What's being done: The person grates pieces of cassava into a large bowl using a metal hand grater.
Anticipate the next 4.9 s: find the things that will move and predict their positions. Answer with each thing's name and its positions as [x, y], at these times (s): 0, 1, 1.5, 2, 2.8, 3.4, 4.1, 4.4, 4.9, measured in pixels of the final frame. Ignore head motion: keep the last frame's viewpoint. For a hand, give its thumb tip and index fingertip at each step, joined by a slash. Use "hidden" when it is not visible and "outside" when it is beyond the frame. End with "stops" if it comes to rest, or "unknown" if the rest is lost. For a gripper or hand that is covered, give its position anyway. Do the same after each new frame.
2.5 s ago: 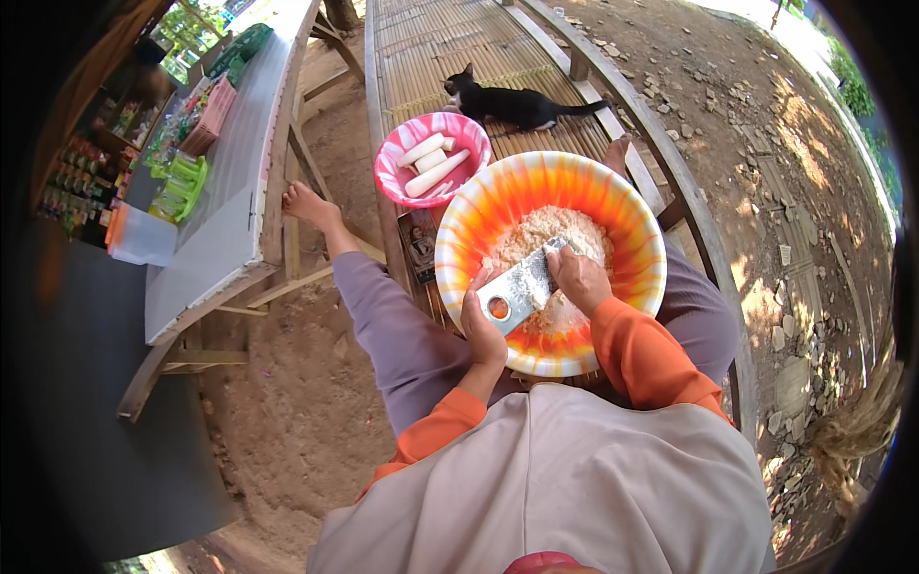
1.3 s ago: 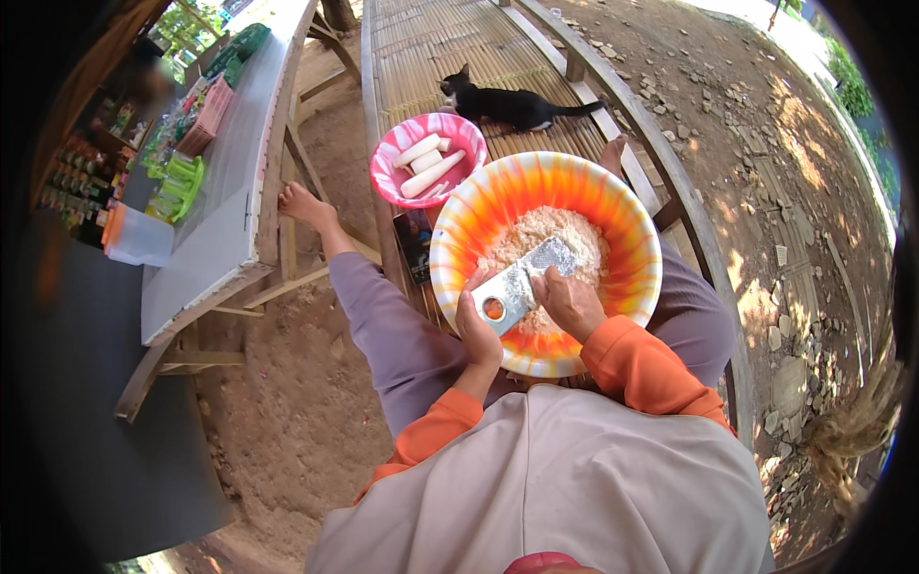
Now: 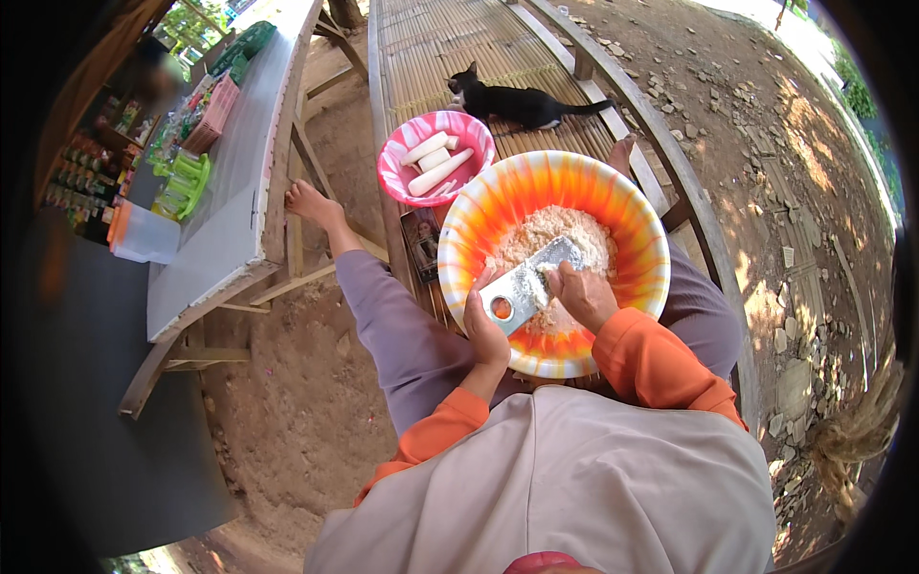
small peeled cassava piece: [547, 270] [578, 236] [558, 251] [538, 264] [547, 264] [569, 241] [564, 248] [554, 263] [575, 242]
right hand: [554, 274]/[567, 281] [571, 243]/[582, 249] [558, 254]/[570, 261] [538, 275]/[554, 274] [551, 267]/[565, 272] [564, 246]/[578, 248] [564, 259]/[579, 264] [552, 273]/[571, 276] [568, 246]/[584, 253]

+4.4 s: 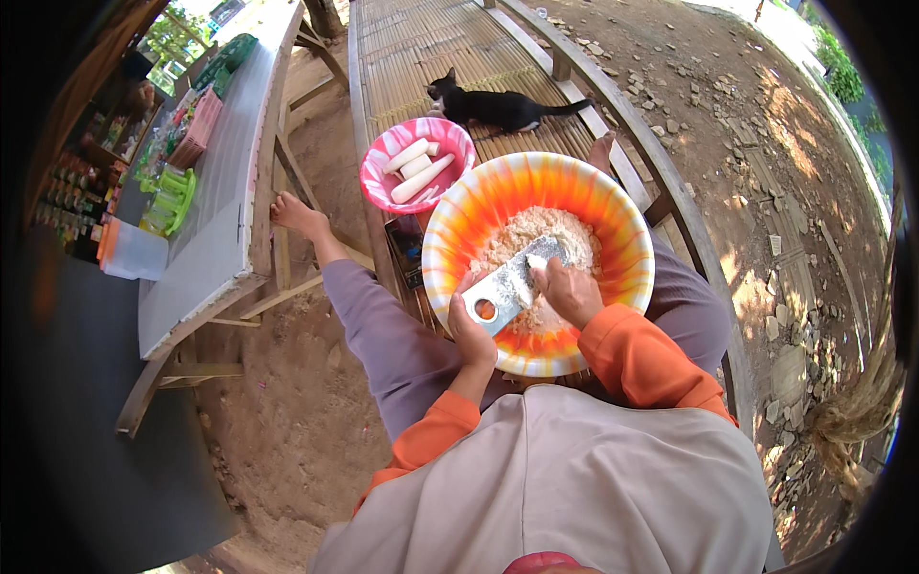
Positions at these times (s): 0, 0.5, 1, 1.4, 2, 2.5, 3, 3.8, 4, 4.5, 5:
small peeled cassava piece: [537, 264] [558, 242] [554, 242] [550, 242] [550, 240] [538, 254] [527, 272] [530, 267] [547, 239] [522, 278] [541, 261]
right hand: [536, 274]/[555, 276] [550, 246]/[567, 252] [547, 250]/[564, 254] [542, 250]/[560, 257] [546, 248]/[563, 252] [534, 260]/[552, 269] [526, 279]/[550, 286] [528, 273]/[549, 284] [537, 246]/[555, 255] [523, 284]/[543, 290] [538, 268]/[557, 278]

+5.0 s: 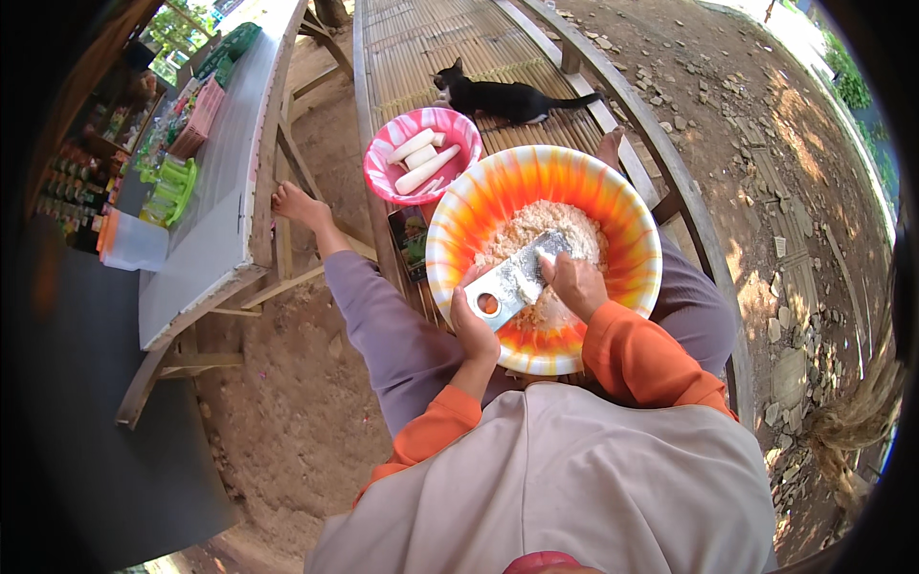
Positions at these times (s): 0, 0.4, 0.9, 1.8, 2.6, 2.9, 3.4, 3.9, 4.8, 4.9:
small peeled cassava piece: [547, 257] [538, 262] [548, 250] [562, 237] [571, 240] [544, 254] [571, 237] [552, 245] [555, 240] [561, 240]
right hand: [544, 263]/[563, 275] [538, 268]/[557, 277] [544, 254]/[562, 268] [556, 237]/[572, 255] [560, 241]/[574, 257] [542, 255]/[559, 271] [561, 243]/[575, 259] [545, 250]/[561, 264] [551, 243]/[565, 251] [554, 249]/[570, 248]

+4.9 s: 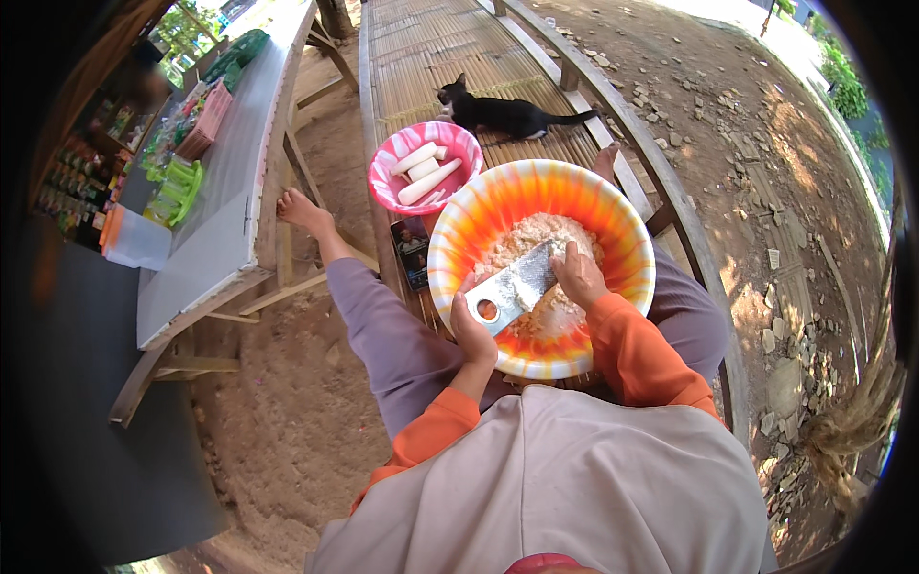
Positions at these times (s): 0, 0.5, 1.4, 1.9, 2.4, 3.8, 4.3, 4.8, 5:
small peeled cassava piece: [559, 251] [532, 274] [553, 249] [563, 246] [538, 249] [547, 263] [553, 246] [541, 257] [541, 259]
right hand: [551, 259]/[566, 259] [536, 279]/[552, 282] [549, 250]/[562, 259] [556, 248]/[567, 259] [532, 253]/[545, 262] [547, 264]/[561, 276] [547, 247]/[560, 257] [537, 260]/[550, 271] [542, 262]/[554, 274]

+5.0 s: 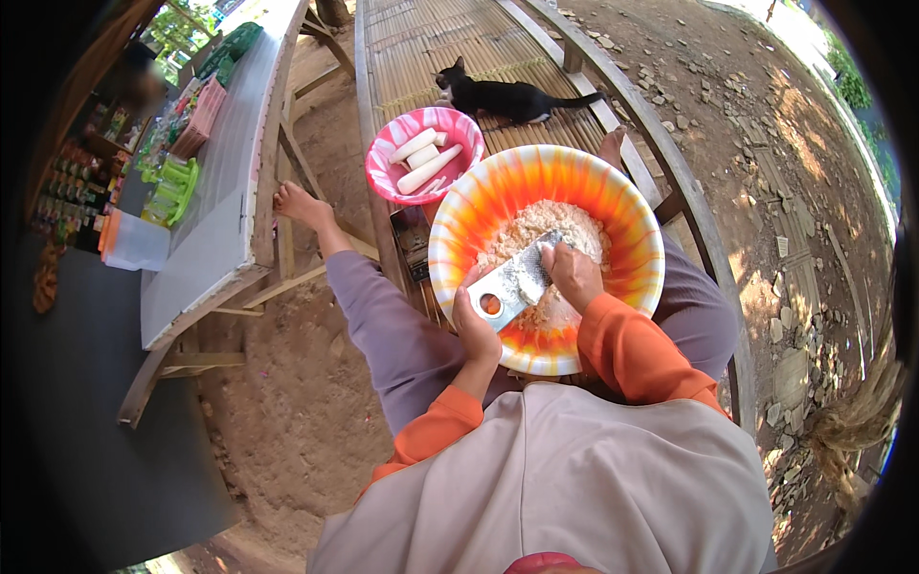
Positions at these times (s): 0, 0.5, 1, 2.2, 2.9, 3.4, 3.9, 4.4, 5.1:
small peeled cassava piece: [547, 248] [566, 236] [553, 243] [559, 242] [561, 241] [550, 240] [569, 238] [543, 258] [534, 261]
right hand: [547, 252]/[561, 264] [557, 238]/[569, 245] [548, 249]/[563, 255] [556, 244]/[568, 256] [553, 246]/[565, 254] [545, 242]/[562, 252] [566, 246]/[577, 244] [546, 267]/[555, 261] [534, 269]/[541, 265]

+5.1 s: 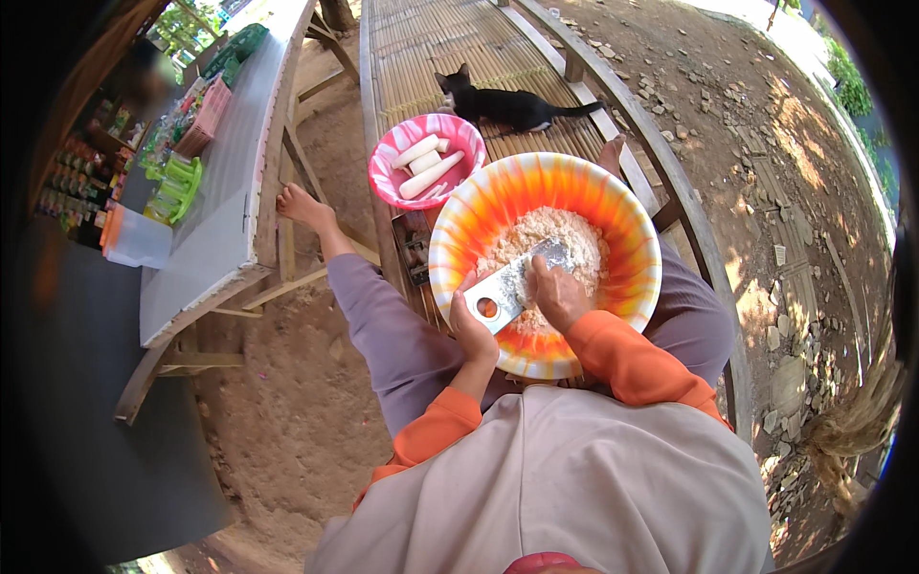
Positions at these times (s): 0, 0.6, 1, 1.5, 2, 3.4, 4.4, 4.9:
small peeled cassava piece: [533, 267] [566, 247] [552, 253] [532, 275] [555, 250] [534, 272] [555, 248] [542, 264]
right hand: [532, 275]/[539, 271] [559, 255]/[568, 251] [549, 263]/[558, 257] [534, 287]/[542, 283] [550, 256]/[558, 256] [536, 285]/[545, 281] [551, 255]/[558, 251] [543, 271]/[548, 267]

